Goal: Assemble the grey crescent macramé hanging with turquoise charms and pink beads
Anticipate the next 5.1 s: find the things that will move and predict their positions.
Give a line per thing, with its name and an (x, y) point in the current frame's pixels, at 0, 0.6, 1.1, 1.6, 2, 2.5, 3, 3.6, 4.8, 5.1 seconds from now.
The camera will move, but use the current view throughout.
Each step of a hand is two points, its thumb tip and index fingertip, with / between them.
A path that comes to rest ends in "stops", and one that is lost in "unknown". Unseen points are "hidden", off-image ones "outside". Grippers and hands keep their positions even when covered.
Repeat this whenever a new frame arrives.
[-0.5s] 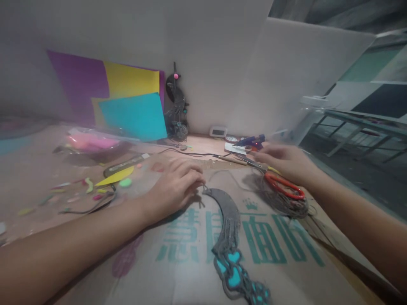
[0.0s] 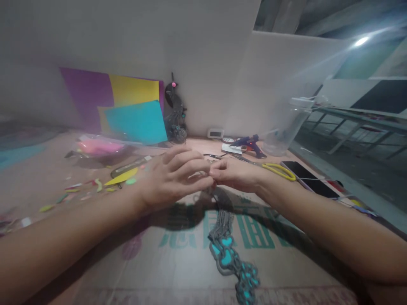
right hand: (210, 175)/(209, 185) (208, 176)/(209, 177) (219, 190)/(216, 189) (217, 191)/(212, 191) (216, 191)/(209, 193) (217, 188)/(212, 189) (217, 190)/(211, 189) (217, 190)/(210, 190) (221, 189)/(214, 189) (218, 190)/(212, 193)

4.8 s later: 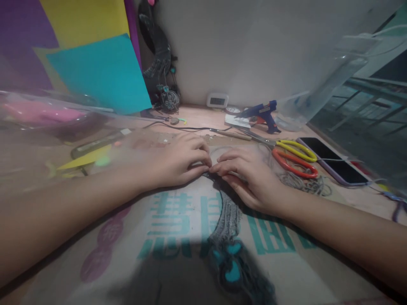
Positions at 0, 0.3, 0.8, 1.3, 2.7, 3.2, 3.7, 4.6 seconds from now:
small grey cord loop: (210, 169) (209, 167) (204, 161) stops
left hand: (208, 167)/(209, 168) (206, 164)/(210, 169) (195, 144)/(199, 148) (183, 137)/(191, 131) unknown
right hand: (226, 175)/(217, 176) (222, 177)/(213, 181) (221, 180)/(214, 182) (222, 181)/(216, 182) (214, 189)/(216, 177) (215, 187)/(216, 177) (215, 187)/(217, 176) (217, 164)/(214, 149)

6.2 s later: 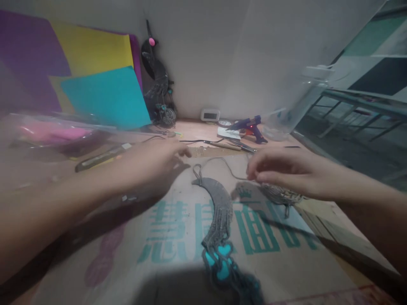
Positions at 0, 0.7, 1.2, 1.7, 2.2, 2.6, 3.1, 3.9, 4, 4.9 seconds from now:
grey crescent macramé hanging with turquoise charms: (222, 212) (225, 214) (228, 212) (227, 199) (224, 207) (221, 211) (219, 227) (219, 231) stops
small grey cord loop: (198, 173) (199, 174) (204, 181) (209, 177) (206, 180) (204, 184) (204, 182) (205, 183) stops
right hand: (255, 178)/(255, 181) (255, 190)/(254, 201) (218, 173)/(220, 177) (225, 168)/(224, 173) (221, 175)/(222, 178) (217, 179)/(214, 177) (226, 187)/(211, 183) (221, 196)/(209, 192) (222, 196)/(210, 193) (226, 189)/(211, 184)

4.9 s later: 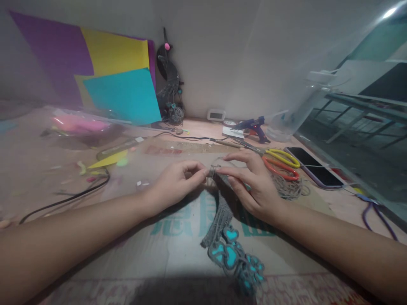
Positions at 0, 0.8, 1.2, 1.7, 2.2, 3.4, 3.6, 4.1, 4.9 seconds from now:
grey crescent macramé hanging with turquoise charms: (224, 206) (224, 200) (224, 197) (223, 200) (227, 193) (227, 195) (227, 195) (226, 196) (223, 206)
left hand: (210, 171)/(206, 183) (208, 167)/(204, 180) (215, 177)/(212, 180) (213, 178)/(212, 178) (203, 166)/(206, 167) (203, 164)/(202, 165) (202, 162)/(204, 164) (209, 168)/(203, 177) (209, 170)/(204, 179)
right hand: (229, 178)/(216, 173) (223, 172)/(223, 178) (222, 173)/(225, 181) (221, 174)/(226, 183) (225, 167)/(228, 178) (223, 170)/(225, 179) (223, 170)/(226, 179) (223, 171)/(224, 176) (227, 176)/(217, 175)

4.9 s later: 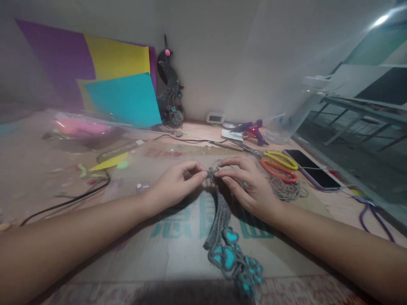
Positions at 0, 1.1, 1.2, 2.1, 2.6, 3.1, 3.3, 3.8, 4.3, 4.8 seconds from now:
grey crescent macramé hanging with turquoise charms: (222, 208) (231, 166) (232, 162) (269, 59) (282, 63) (274, 67) (245, 88) (228, 103) (223, 113) (220, 109)
small grey cord loop: (211, 175) hidden hidden hidden hidden hidden (341, 10) (298, 17) (277, 30) (263, 27)
left hand: (208, 173)/(204, 181) (223, 178)/(225, 179) (226, 170)/(229, 176) (248, 129)/(250, 128) (236, 152)/(235, 150) (197, 108)/(197, 123) (210, 129)/(210, 109) (217, 105)/(203, 122) (216, 104)/(196, 129) (212, 104)/(187, 130)
right hand: (226, 178)/(217, 177) (230, 149)/(238, 157) (232, 135)/(240, 147) unknown

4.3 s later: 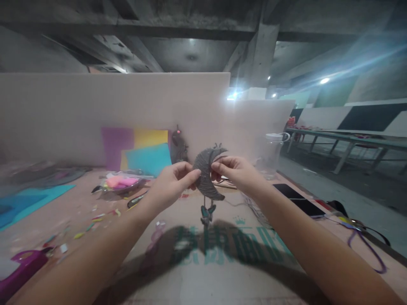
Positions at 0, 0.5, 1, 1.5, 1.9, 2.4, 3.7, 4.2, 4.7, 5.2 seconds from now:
grey crescent macramé hanging with turquoise charms: (205, 174) (203, 172) (202, 173) (203, 173) (204, 171) (204, 171) (203, 166) (200, 169) (211, 160) (213, 157)
small grey cord loop: (218, 147) (213, 147) (211, 148) (214, 148) (220, 150) (214, 145) (213, 145) (204, 146) (221, 139) (225, 137)
left hand: (201, 171)/(195, 180) (200, 171)/(191, 181) (200, 171)/(192, 181) (201, 172)/(194, 180) (199, 174)/(190, 183) (199, 172)/(190, 181) (200, 173)/(191, 182) (198, 165)/(191, 176) (206, 172)/(207, 180) (203, 172)/(199, 181)
right hand: (209, 165)/(212, 175) (208, 176)/(203, 176) (214, 167)/(215, 171) (216, 166)/(215, 171) (212, 166)/(215, 173) (207, 170)/(212, 177) (205, 175)/(207, 179) (221, 160)/(221, 164) (213, 163)/(216, 172) (215, 161)/(219, 170)

